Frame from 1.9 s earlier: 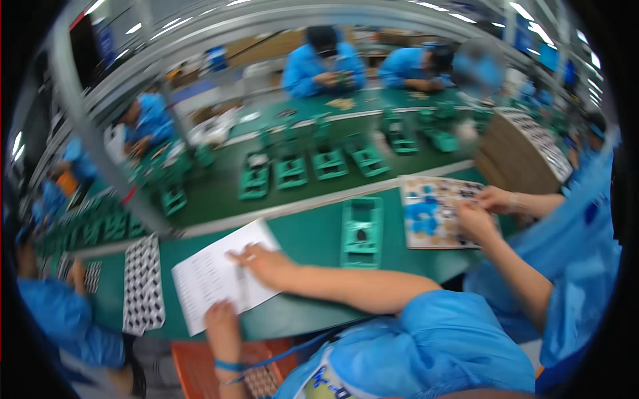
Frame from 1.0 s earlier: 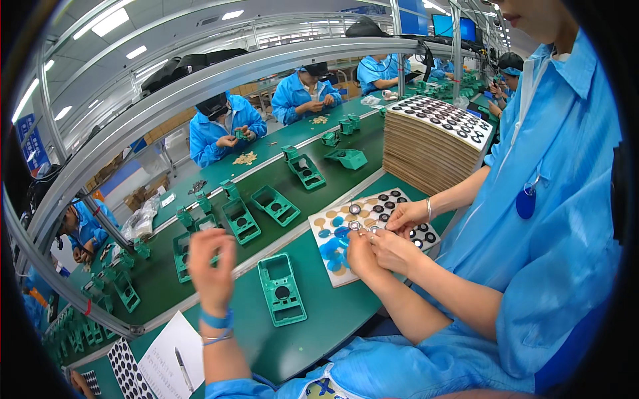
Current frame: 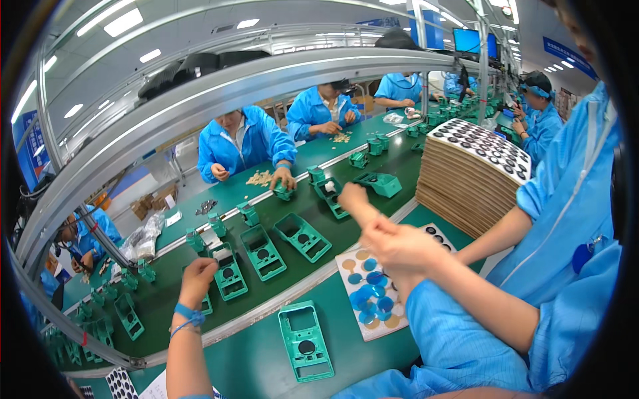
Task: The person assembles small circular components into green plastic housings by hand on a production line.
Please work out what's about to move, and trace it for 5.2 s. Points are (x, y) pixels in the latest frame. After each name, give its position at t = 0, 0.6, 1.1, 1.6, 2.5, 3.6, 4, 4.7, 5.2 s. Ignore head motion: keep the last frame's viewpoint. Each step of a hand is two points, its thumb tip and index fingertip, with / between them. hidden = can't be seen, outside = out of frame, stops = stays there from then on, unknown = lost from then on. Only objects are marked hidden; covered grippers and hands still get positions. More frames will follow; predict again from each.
green plastic housing: (332, 197) (336, 197) (245, 289) (270, 371) stops
green plastic housing: (303, 236) (311, 233) (207, 341) (246, 381) (237, 384) stops
green plastic housing: (263, 251) (263, 251) (263, 251) (263, 251) (329, 261) (333, 333) stops
green plastic housing: (204, 302) (204, 302) (204, 302) (204, 302) (196, 284) outside (192, 380) (186, 385) outside
green plastic housing: (229, 272) (229, 272) (229, 272) (229, 272) (229, 272) (250, 255) (245, 250) (289, 354) (188, 385)
left hand: (224, 264)/(224, 262) (304, 234)/(304, 242) (195, 337)/(195, 343) (230, 378)/(226, 383) (181, 296)/(182, 301) outside (184, 385)/(178, 379) (174, 387)/(169, 382) outside
right hand: (349, 194)/(351, 193) (355, 202)/(355, 200) (266, 275)/(267, 261) (277, 296)/(289, 293) (345, 261)/(353, 262) (260, 251)/(270, 253) (266, 244)/(271, 249) (315, 332)/(327, 333) (199, 384)/(207, 389)

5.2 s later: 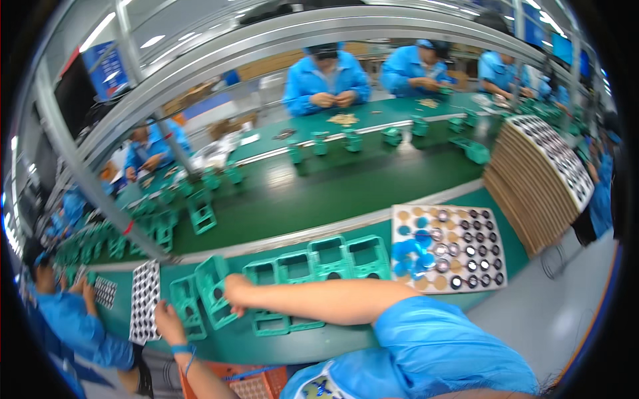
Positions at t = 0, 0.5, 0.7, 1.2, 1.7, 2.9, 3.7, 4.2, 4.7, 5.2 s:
small round wired speaker: hidden (462, 221) (462, 221) (468, 208) (466, 239) (386, 315) (351, 282) (352, 282) (355, 283) (358, 283)
left hand: (171, 307)/(165, 301) (134, 351)/(142, 347) (269, 342)/(280, 334) (352, 266)/(356, 263) (394, 260)/(399, 254) (383, 320)/(382, 306) (384, 335)/(377, 312) stops
right hand: (226, 294)/(231, 301) (413, 210)/(409, 210) (445, 204)/(448, 203) (435, 213)/(438, 214) (415, 229)/(418, 237) (388, 318)/(396, 303) (381, 289)/(369, 277) stops

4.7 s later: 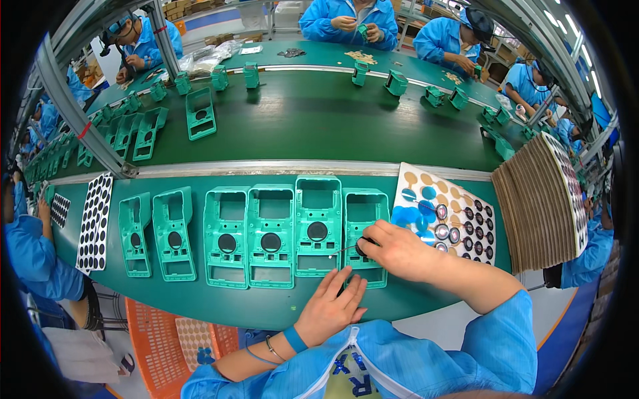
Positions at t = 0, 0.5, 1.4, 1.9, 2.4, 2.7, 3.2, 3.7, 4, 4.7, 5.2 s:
green plastic housing: (365, 234) (365, 234) (365, 234) (365, 234) (364, 238) (379, 206) (386, 119) (401, 119) stops
small round wired speaker: (362, 247) (365, 247) (363, 247) (363, 246) (364, 243) (380, 209) hidden hidden hidden hidden hidden
small round wired speaker: (441, 247) (441, 247) (441, 247) (441, 247) (441, 247) (441, 247) (441, 247) (441, 247) (433, 250) (398, 245) (338, 159)
left hand: (364, 307)/(363, 282) (362, 306)/(362, 283) (360, 305)/(361, 282) (360, 305)/(360, 283) (356, 303)/(360, 280) (332, 298)/(341, 273) (182, 255)/(182, 239) (344, 275)/(351, 262) (395, 273)/(400, 261) (373, 238)/(377, 235) (207, 122)/(204, 124)
right hand: (377, 256)/(365, 244) (380, 256)/(366, 243) (377, 255)/(368, 245) (368, 273)/(364, 247) (365, 203)/(361, 184) (398, 160)/(394, 153) (402, 129)/(408, 139) (440, 254)/(445, 248) (426, 262)/(437, 244) (393, 258)/(396, 230) (365, 162)/(357, 152)

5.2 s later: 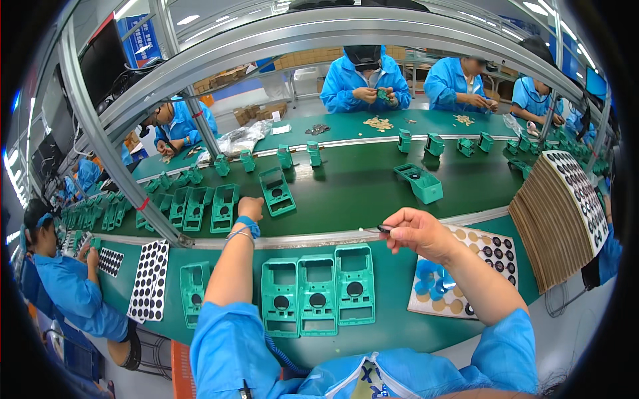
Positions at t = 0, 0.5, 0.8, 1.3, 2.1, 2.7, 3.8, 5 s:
green plastic housing: (277, 191) (300, 186) (346, 216) (405, 304) stops
small round wired speaker: (386, 229) (402, 230) (431, 252) (450, 310) (421, 329) (419, 314) (402, 311) (401, 311)
left hand: (278, 195)/(275, 196) (293, 186)/(293, 192) (327, 220)/(326, 223) (391, 319)/(385, 314) (412, 339)/(420, 319) (419, 335)/(412, 311) (385, 357)/(398, 345) (384, 356)/(397, 346)
right hand: (406, 230)/(401, 223) (413, 230)/(400, 238) (442, 248)/(425, 256) (458, 299)/(443, 311) (429, 318)/(416, 336) (423, 323)/(422, 309) (406, 321)/(404, 305) (406, 322)/(402, 305)

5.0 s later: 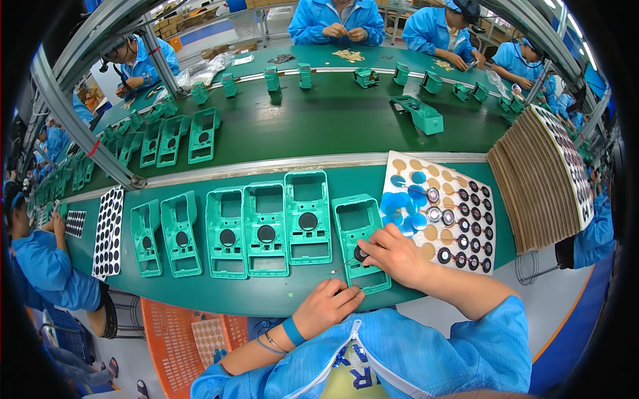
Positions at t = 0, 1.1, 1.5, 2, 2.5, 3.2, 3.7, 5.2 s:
green plastic housing: (361, 243) (361, 243) (361, 243) (361, 243) (361, 243) (361, 243) (361, 243) (405, 212)
left hand: (348, 306)/(361, 293) (343, 266)/(345, 256) (340, 260)/(339, 254) (337, 256)/(338, 249) (337, 255)/(339, 249) (326, 262)/(328, 249) (346, 297)/(353, 283) (346, 303)/(359, 301)
right hand: (368, 265)/(361, 244) (362, 265)/(357, 241) (361, 267)/(354, 241) (359, 266)/(353, 242) (359, 276)/(356, 247) (362, 276)/(355, 249) (369, 277)/(359, 251) (411, 221)/(386, 214)

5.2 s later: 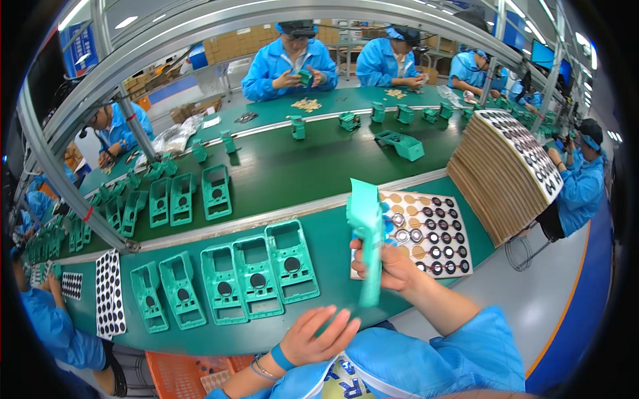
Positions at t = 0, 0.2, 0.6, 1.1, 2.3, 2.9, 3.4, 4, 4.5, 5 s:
green plastic housing: (366, 239) (386, 229) (380, 230) (326, 159) (335, 152) (361, 162) stops
small round wired speaker: (398, 220) (398, 220) (398, 220) (398, 220) (398, 220) (398, 220) (391, 219) (393, 237) (324, 262) (266, 234)
left hand: (336, 324)/(347, 319) (327, 327)/(337, 327) (315, 322)/(319, 318) (284, 319)/(286, 311) (343, 175)/(313, 161) (323, 146)/(332, 133) (232, 206)/(244, 170) (348, 267)/(353, 254) (314, 265)/(322, 261) (265, 243)/(269, 236)
right hand: (374, 245)/(353, 245) (384, 237)/(364, 242) (380, 243)/(368, 250) (324, 159)/(331, 163) (406, 192)/(407, 191) (397, 227)/(397, 225) (392, 229)/(396, 227) (392, 222)/(395, 223) (337, 253)/(341, 242) (279, 247)/(277, 225)

